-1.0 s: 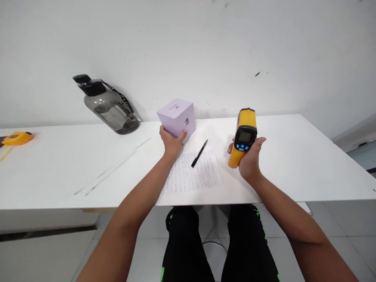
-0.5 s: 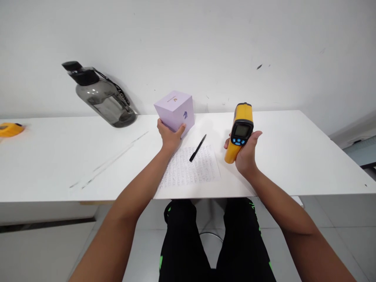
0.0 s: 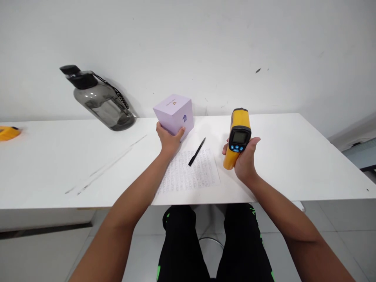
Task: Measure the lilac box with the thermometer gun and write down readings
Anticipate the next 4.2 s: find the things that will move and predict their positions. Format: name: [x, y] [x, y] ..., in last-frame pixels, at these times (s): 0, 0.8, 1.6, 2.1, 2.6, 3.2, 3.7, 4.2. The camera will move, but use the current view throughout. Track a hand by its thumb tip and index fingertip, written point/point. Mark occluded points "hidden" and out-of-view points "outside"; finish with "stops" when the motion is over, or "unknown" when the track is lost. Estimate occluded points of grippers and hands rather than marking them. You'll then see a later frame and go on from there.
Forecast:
yellow thermometer gun: [239, 137] [235, 138] [231, 139] [228, 140] [223, 133] [223, 131] [227, 132] [232, 135]
right hand: [261, 134]/[230, 139] [256, 125]/[225, 132] [246, 125]/[223, 134] [240, 125]/[220, 136] [226, 130]/[226, 141] [218, 138]/[228, 130] [225, 133]/[229, 124] [209, 151]/[199, 151]

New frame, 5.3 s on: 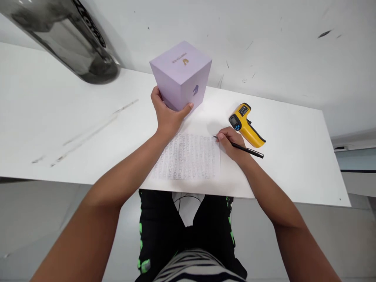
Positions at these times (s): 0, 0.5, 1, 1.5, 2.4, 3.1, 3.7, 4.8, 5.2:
lilac box: [182, 77] [184, 75] [183, 75] [183, 75] [183, 75] [185, 85] [183, 84] [190, 86] [199, 92]
yellow thermometer gun: [246, 127] [246, 127] [246, 127] [246, 127] [246, 127] [246, 127] [241, 120] [249, 125] [229, 129]
black pen: [240, 147] [242, 143] [244, 142] [244, 140] [244, 140] [227, 157] [203, 139] stops
left hand: [193, 105]/[164, 85] [193, 105]/[164, 83] [193, 105]/[163, 83] [192, 104]/[163, 82] [194, 106]/[164, 82] [195, 106]/[165, 86] [177, 87]/[168, 85] [190, 98]/[170, 89] [199, 111]/[177, 89]
right hand: [220, 133]/[219, 139] [214, 135]/[225, 147] [215, 134]/[226, 146] [216, 133]/[228, 146] [217, 133]/[233, 144] [215, 139]/[211, 140] [236, 126]/[243, 113] [234, 119]/[239, 116] [212, 133]/[219, 119]

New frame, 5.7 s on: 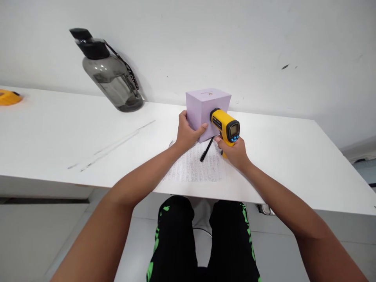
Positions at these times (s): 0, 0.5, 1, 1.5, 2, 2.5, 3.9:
lilac box: [206, 112] [205, 112] [206, 112] [207, 112] [206, 112] [194, 106] [190, 103]
yellow thermometer gun: [226, 128] [227, 128] [228, 128] [228, 128] [227, 129] [256, 121] [256, 124]
left hand: [208, 124]/[189, 112] [207, 123]/[188, 113] [207, 124]/[189, 112] [207, 124]/[190, 112] [208, 123]/[190, 112] [201, 122]/[179, 108] [198, 120]/[176, 107]
right hand: [213, 138]/[218, 139] [213, 136]/[219, 137] [214, 135]/[218, 135] [213, 136]/[219, 136] [213, 135]/[219, 137] [233, 126]/[241, 121] [232, 128]/[238, 128]

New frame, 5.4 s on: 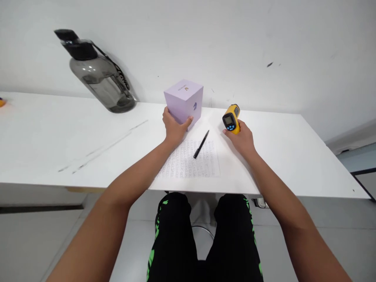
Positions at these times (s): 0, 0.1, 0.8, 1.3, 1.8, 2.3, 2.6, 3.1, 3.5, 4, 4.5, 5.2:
yellow thermometer gun: [232, 120] [233, 120] [227, 125] [226, 128] [226, 128] [226, 128] [226, 128] [226, 128] [226, 128] [226, 128] [226, 128] [226, 124]
black pen: [201, 144] [201, 144] [201, 144] [198, 140] [229, 168] [231, 142] [229, 141] [228, 139] [228, 140] [228, 140] [214, 152] [197, 145]
left hand: [193, 119]/[170, 104] [193, 118]/[170, 103] [194, 118]/[173, 104] [193, 119]/[172, 104] [192, 118]/[172, 104] [193, 118]/[172, 104] [194, 118]/[172, 103] [195, 118]/[173, 103] [194, 118]/[173, 103] [194, 118]/[173, 104] [194, 118]/[172, 103] [193, 119]/[175, 110]
right hand: [224, 130]/[231, 120] [224, 131]/[234, 119] [226, 131]/[231, 121] [207, 140]/[206, 139] [218, 147]/[224, 152] [206, 140]/[219, 149] [205, 142]/[217, 150] [206, 141]/[219, 149] [208, 140]/[220, 148] [210, 140]/[222, 148] [212, 139]/[213, 138] [221, 131]/[230, 125]

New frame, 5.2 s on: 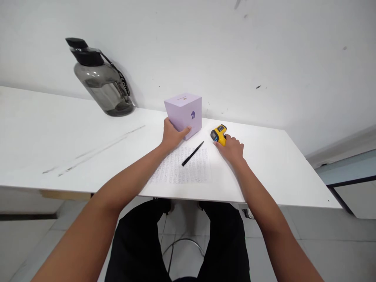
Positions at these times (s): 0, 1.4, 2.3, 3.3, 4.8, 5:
lilac box: [185, 115] [195, 118] [197, 120] [200, 122] [198, 120] [197, 119]
yellow thermometer gun: [220, 135] [208, 133] [206, 135] [241, 127] [244, 128] [243, 130]
left hand: [190, 128]/[173, 118] [198, 130]/[185, 123] [199, 136]/[187, 125] [200, 138]/[188, 123] [197, 141]/[186, 121] [195, 138]/[180, 114]
right hand: [216, 140]/[224, 136] [202, 144]/[211, 131] [201, 147]/[207, 140] [230, 134]/[238, 129] [227, 135]/[231, 129] [228, 134]/[233, 132]

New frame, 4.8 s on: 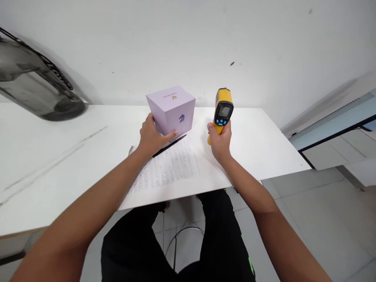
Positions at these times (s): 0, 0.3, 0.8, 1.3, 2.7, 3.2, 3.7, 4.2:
yellow thermometer gun: [222, 112] [221, 115] [218, 114] [216, 114] [201, 127] [201, 127] [197, 130] [197, 130]
black pen: [170, 146] [170, 146] [170, 146] [170, 146] [170, 146] [170, 146] [169, 147] [178, 136]
left hand: [176, 134]/[159, 114] [173, 132]/[149, 107] [174, 131]/[150, 106] [177, 132]/[153, 107] stops

